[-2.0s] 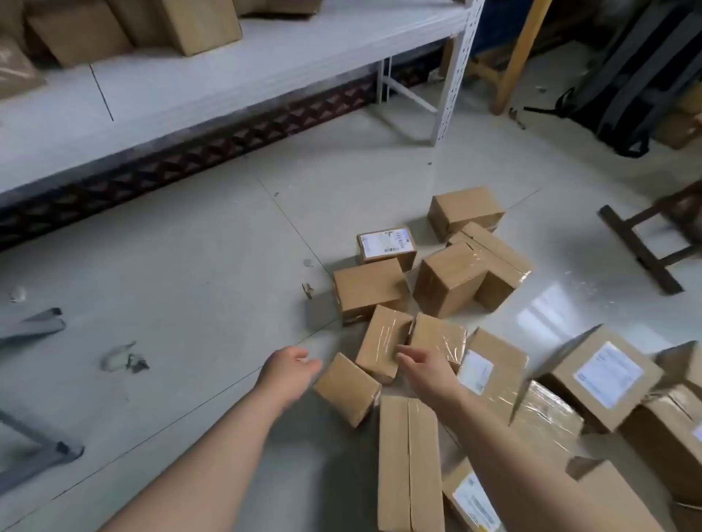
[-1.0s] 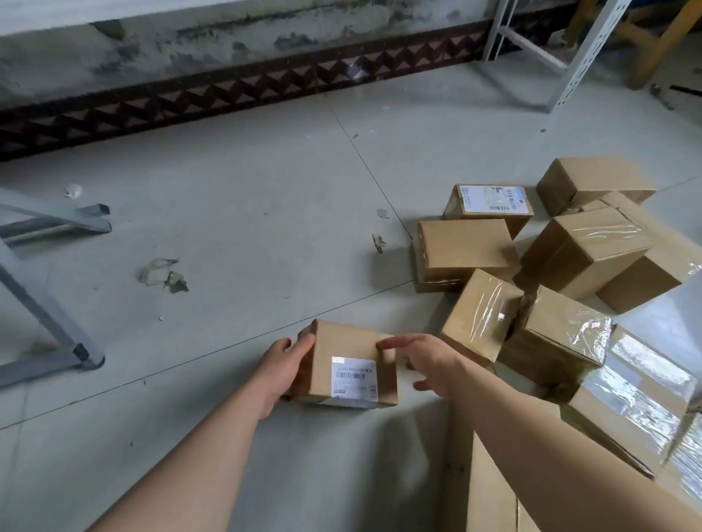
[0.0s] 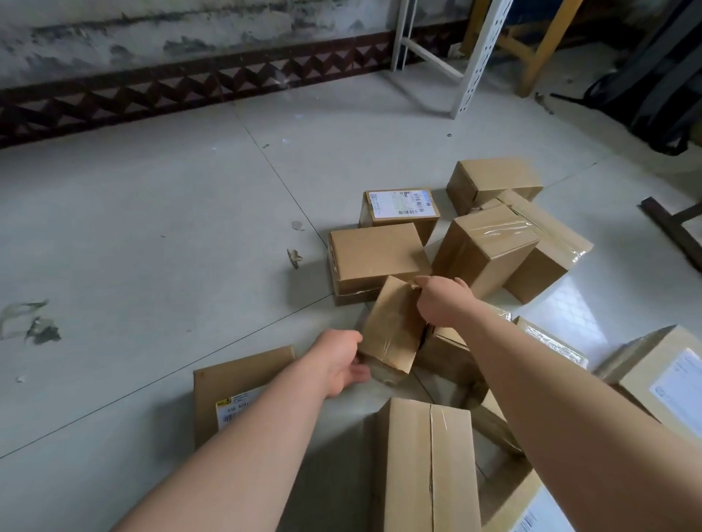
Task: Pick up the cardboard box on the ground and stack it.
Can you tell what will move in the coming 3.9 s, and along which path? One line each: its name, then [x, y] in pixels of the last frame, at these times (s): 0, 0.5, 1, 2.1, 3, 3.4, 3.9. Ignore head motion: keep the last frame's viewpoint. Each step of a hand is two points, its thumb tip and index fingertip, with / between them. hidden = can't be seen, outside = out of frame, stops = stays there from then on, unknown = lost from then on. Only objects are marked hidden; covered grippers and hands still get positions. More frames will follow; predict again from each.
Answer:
small cardboard box with white barcode label: [236, 393] [236, 393] [236, 393] [244, 432] hidden hidden hidden
plain taped cardboard box: [393, 327] [359, 312] [267, 337] [247, 365] hidden hidden hidden
left hand: [358, 339]/[361, 345] [305, 311]/[306, 310] [195, 320]/[197, 340] [183, 366]/[219, 386] unknown
right hand: [429, 294]/[412, 279] [414, 272]/[401, 286] [342, 304]/[322, 323] [301, 340]/[278, 367] unknown

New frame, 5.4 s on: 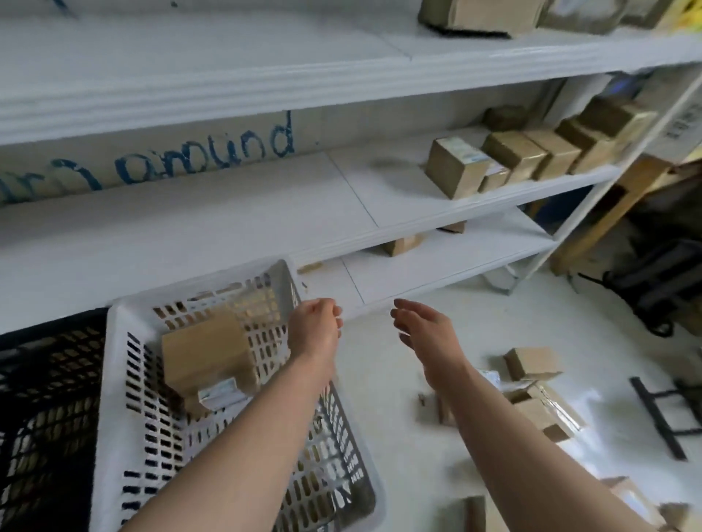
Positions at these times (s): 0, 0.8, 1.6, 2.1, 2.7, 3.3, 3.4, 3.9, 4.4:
cardboard box with pale green label: [514, 469] [514, 469] [514, 469] [518, 467] outside outside outside outside [689, 503]
left hand: [329, 304]/[338, 305] [614, 435]/[630, 441] [522, 456]/[516, 454] [512, 449]/[510, 448] [574, 530]/outside outside outside outside [644, 465]/[663, 497]
right hand: [399, 316]/[391, 304] outside [569, 492]/[561, 484] [545, 482]/[534, 477] outside outside outside outside outside/[691, 498]

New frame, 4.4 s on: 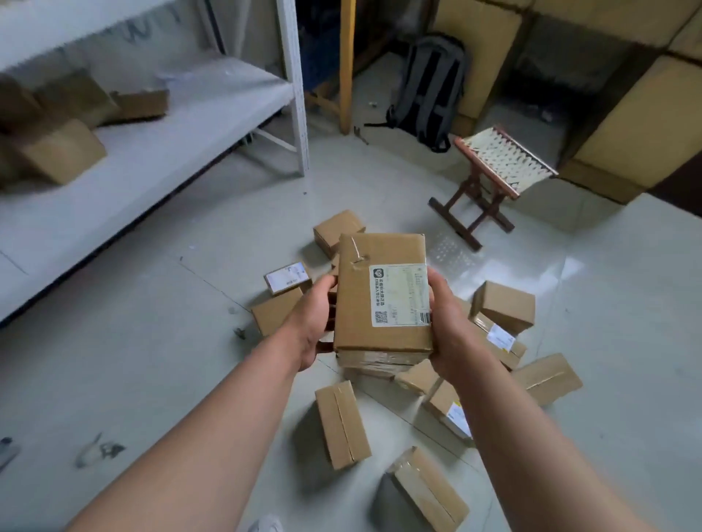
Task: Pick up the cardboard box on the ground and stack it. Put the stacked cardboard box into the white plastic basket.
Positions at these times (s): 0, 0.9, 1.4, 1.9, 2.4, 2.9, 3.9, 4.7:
cardboard box with pale green label: [384, 294] hidden hidden outside hidden hidden hidden hidden
flat cardboard box with large yellow-cornered label: [378, 362] hidden outside hidden hidden hidden hidden hidden

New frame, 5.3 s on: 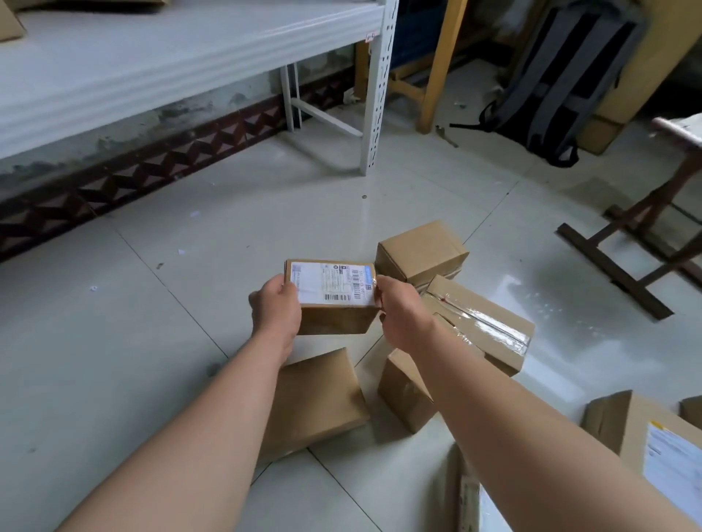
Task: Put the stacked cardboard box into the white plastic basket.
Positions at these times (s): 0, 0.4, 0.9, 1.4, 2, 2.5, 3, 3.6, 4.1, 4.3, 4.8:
small cardboard box with white and blue label: [331, 294] [472, 252] [672, 501] outside outside outside hidden hidden hidden hidden hidden
left hand: [286, 286]/[303, 285] [436, 224]/[432, 200] [669, 447]/[661, 433] outside [674, 523]/outside outside unknown
right hand: [379, 290]/[361, 295] [579, 279]/[555, 281] outside outside outside outside unknown

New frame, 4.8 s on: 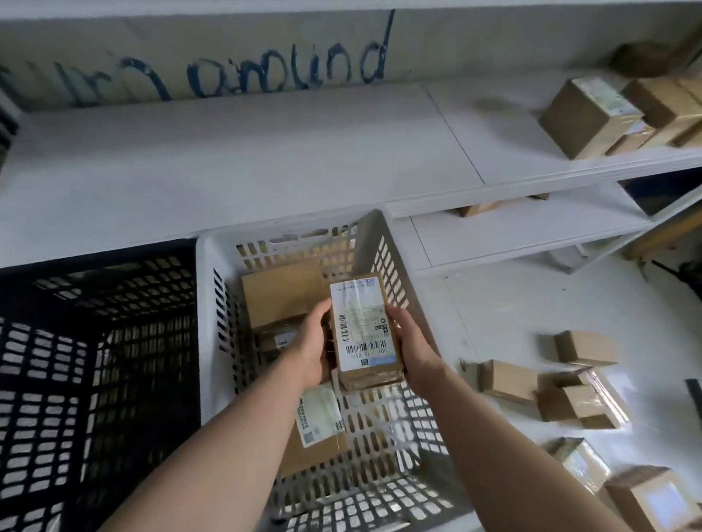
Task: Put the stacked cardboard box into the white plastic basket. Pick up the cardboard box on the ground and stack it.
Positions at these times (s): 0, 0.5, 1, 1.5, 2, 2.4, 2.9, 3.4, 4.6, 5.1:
left hand: [334, 299]/[359, 319] [342, 310]/[367, 324] [334, 302]/[349, 311] [588, 380]/[586, 377] outside outside outside outside outside outside
right hand: [390, 309]/[361, 321] [385, 321]/[366, 333] [406, 319]/[391, 329] outside outside outside outside outside outside outside

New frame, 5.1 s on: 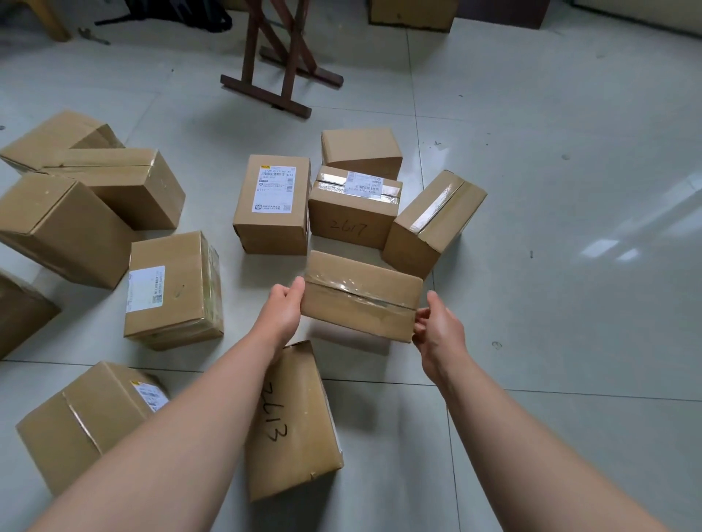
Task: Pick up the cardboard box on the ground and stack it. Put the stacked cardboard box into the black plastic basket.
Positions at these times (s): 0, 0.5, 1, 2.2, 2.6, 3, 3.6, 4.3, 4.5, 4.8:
cardboard box marked 2613: [292, 420] [292, 420] [292, 420] [287, 428] [224, 386] hidden hidden hidden hidden hidden
cardboard box marked 2614: [361, 296] [357, 306] [334, 298] [281, 354] [161, 235] hidden hidden hidden hidden hidden
left hand: [297, 276]/[300, 293] [289, 305]/[301, 297] [268, 262]/[275, 273] [225, 334]/[265, 356] [78, 250]/[161, 275] unknown
right hand: [428, 296]/[416, 314] [434, 310]/[411, 313] [414, 287]/[399, 300] [327, 317]/[290, 342] [263, 207]/[213, 250] unknown

